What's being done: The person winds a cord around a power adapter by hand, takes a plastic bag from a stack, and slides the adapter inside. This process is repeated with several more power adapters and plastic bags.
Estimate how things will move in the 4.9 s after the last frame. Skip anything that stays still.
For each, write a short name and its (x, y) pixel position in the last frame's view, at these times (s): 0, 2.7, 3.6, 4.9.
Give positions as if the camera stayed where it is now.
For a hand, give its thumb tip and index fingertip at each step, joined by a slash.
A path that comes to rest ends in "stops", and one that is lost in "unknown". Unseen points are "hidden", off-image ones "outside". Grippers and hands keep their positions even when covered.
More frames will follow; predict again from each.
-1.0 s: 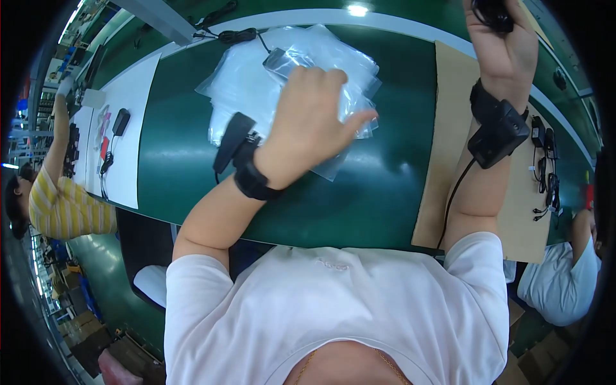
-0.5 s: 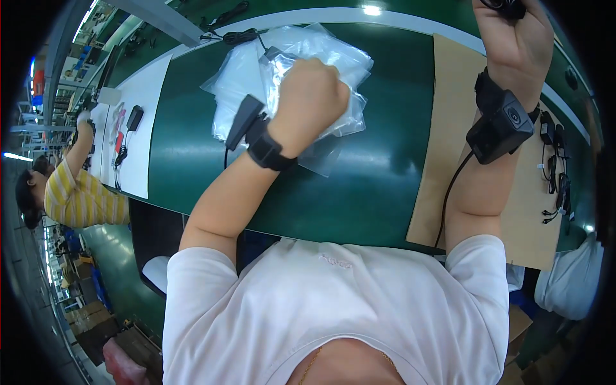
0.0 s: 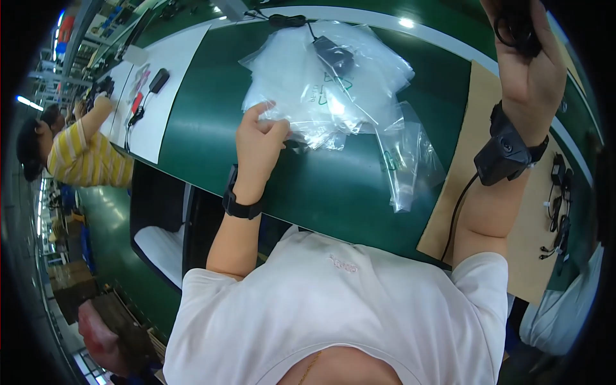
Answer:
black power adapter with cord: (516, 27) hidden (425, 85) (469, 64)
clear plastic bag: (404, 159) (391, 176) (391, 172) (429, 90)
left hand: (283, 120)/(276, 110) (352, 172)/(357, 173) (310, 90)/(324, 91) (422, 118)/(398, 111)

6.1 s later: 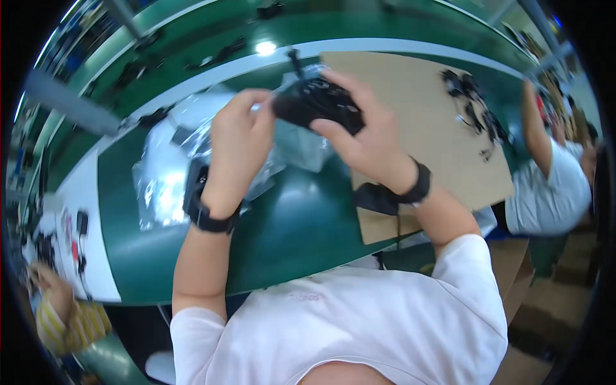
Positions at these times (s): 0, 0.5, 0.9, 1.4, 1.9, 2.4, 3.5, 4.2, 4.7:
black power adapter with cord: (318, 104) (318, 162) (311, 167) (315, 123) (324, 114) (320, 86) (262, 55) (269, 57) (222, 82)
clear plastic bag: (303, 135) (276, 104) (267, 85) (274, 58) (284, 66) (274, 66) (238, 47) (287, 68) (253, 85)
left hand: (273, 108)/(266, 100) (252, 83)/(243, 93) (244, 86)/(233, 102) (266, 88)/(256, 100) (289, 111)/(276, 118) (293, 108)/(305, 118) (298, 115)/(271, 73) (261, 105)/(220, 68) (245, 78)/(255, 72)
right hand: (319, 126)/(325, 74) (341, 155)/(304, 145) (333, 143)/(294, 165) (329, 130)/(323, 98) (334, 102)/(317, 94) (346, 83)/(314, 63) (271, 70)/(279, 34) (272, 65)/(281, 38) (255, 78)/(255, 51)

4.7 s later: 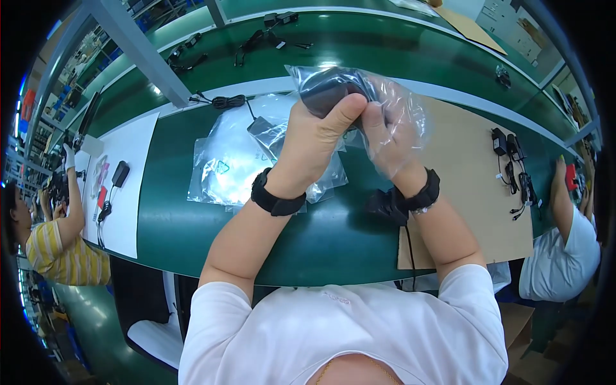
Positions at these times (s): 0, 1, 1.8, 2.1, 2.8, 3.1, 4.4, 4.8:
black power adapter with cord: (333, 92) (311, 93) (333, 126) (327, 127) (333, 138) (340, 123) (341, 117) (401, 44)
clear plastic bag: (358, 104) (343, 78) (341, 90) (329, 102) (333, 101) (330, 97) (337, 113) (399, 42)
left hand: (360, 97)/(361, 94) (321, 83)/(317, 73) (333, 88)/(312, 68) (295, 72)/(308, 74) (328, 79)/(321, 95) (323, 87)/(301, 121) (302, 81)/(299, 78) (126, 110)/(132, 80)
right hand: (363, 100)/(361, 76) (410, 58)/(424, 26) (344, 91)/(346, 62) (351, 95)/(337, 81) (356, 73)/(349, 80) (347, 85)/(338, 93) (347, 102)/(334, 86) (415, 55)/(413, 50)

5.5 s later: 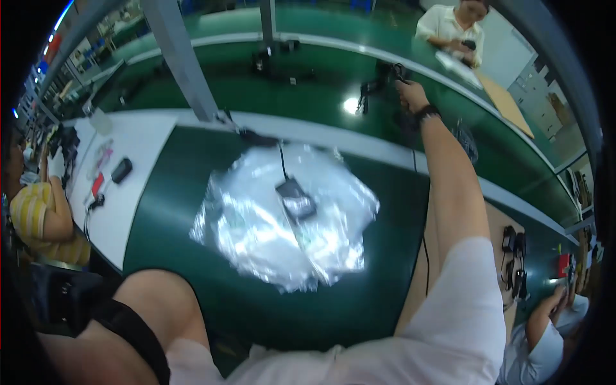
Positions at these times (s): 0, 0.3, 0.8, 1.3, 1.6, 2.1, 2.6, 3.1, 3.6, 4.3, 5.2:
black power adapter with cord: (387, 77) (455, 53) (408, 150) (326, 132) (340, 142) (337, 144) (339, 148) (343, 162) (334, 148) (357, 139) (468, 161)
left hand: (91, 375)/(91, 362) (116, 371)/(118, 346) (350, 128)/(397, 177) (337, 178)/(334, 125) (346, 194)/(355, 119) (348, 184)/(359, 118) (365, 186)/(377, 136) (374, 205)/(384, 152) (380, 186)/(374, 151) (397, 195)/(404, 171) (266, 226)/(271, 233)
right hand: (408, 85)/(411, 89) (480, 37)/(476, 47) (503, 275)/(491, 199) (448, 189)/(425, 137) (415, 171)/(399, 131) (393, 174)/(389, 135) (385, 187)/(375, 151) (406, 156)/(379, 154) (380, 196)/(362, 178) (383, 203)/(386, 182) (505, 165)/(481, 167)

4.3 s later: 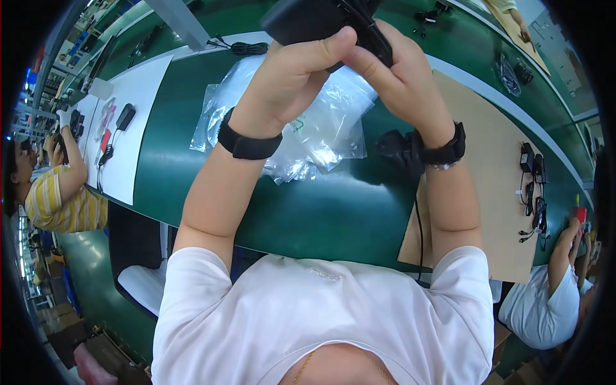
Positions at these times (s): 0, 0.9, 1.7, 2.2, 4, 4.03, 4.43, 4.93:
black power adapter with cord: (322, 21) (460, 35) (456, 30) (427, 3) (317, 86) (308, 87) (381, 30) (328, 46)
clear plastic bag: hidden hidden (279, 112) (263, 138) (312, 70) (307, 68) (377, 40) (339, 50)
left hand: (344, 31)/(354, 17) (244, 116)/(248, 121) (310, 152)/(298, 134) (256, 151)/(243, 158) (383, 130)/(367, 123) (383, 128)/(368, 121) (398, 146)/(397, 111) (309, 33)/(301, 26)
right hand: (343, 54)/(348, 41) (473, 3)/(449, 11) outside/(437, 9) (445, 4)/(417, 5) (352, 109)/(363, 105) (345, 115)/(355, 110) (382, 59)/(382, 58) (337, 72)/(339, 78)

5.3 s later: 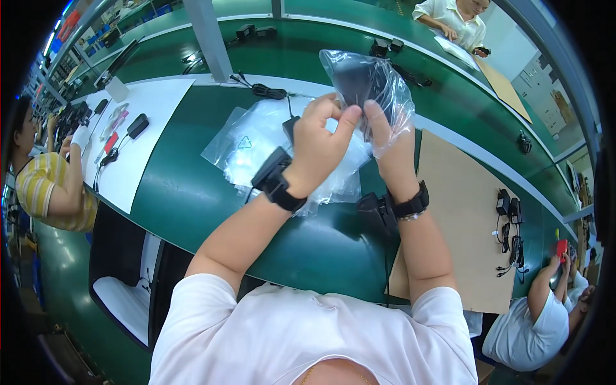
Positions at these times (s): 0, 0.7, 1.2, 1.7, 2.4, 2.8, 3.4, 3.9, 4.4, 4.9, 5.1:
black power adapter with cord: (360, 82) (367, 106) (352, 90) (342, 80) (365, 109) (371, 125) (345, 107) (389, 65) (394, 68) stops
clear plastic bag: (371, 96) (371, 115) (377, 91) (402, 75) (380, 107) (380, 112) (348, 101) (388, 62) (393, 66) stops
black power adapter with cord: (380, 50) (380, 50) (380, 50) (380, 50) (380, 50) (380, 50) (380, 50) (380, 50) (409, 57) (445, 55) (421, 78)
left hand: (351, 108)/(337, 112) (362, 130)/(362, 116) (343, 105)/(339, 87) (331, 93)/(326, 76) (356, 113)/(351, 96) (342, 98)/(340, 105) (323, 92)/(319, 107) (186, 36)/(206, 28) (133, 74)/(161, 74) (219, 56)/(252, 54) (329, 87)/(359, 116)
right hand: (372, 103)/(371, 96) (351, 138)/(358, 116) (369, 122)/(390, 78) (420, 99)/(415, 68) (369, 115)/(364, 107) (388, 100)/(369, 111) (349, 120)/(344, 101) (389, 79)/(394, 69) (426, 88)/(426, 80) (476, 31)/(478, 25) (466, 2)/outside

